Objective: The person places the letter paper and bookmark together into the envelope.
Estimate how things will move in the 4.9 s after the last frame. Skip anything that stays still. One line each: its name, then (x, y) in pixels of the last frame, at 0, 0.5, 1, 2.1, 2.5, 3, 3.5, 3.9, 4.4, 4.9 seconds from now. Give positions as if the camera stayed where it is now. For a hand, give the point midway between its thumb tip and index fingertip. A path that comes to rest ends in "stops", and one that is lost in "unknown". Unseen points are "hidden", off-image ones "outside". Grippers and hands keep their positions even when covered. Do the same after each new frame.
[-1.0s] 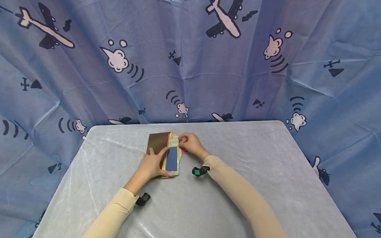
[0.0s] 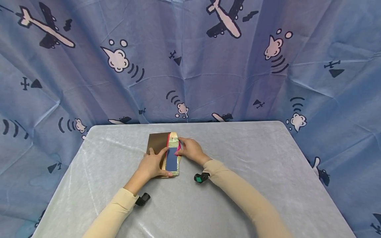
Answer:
right hand: (182, 145) (181, 145) (179, 146) (178, 149) (178, 151) (176, 151) (177, 147) (175, 151) stops

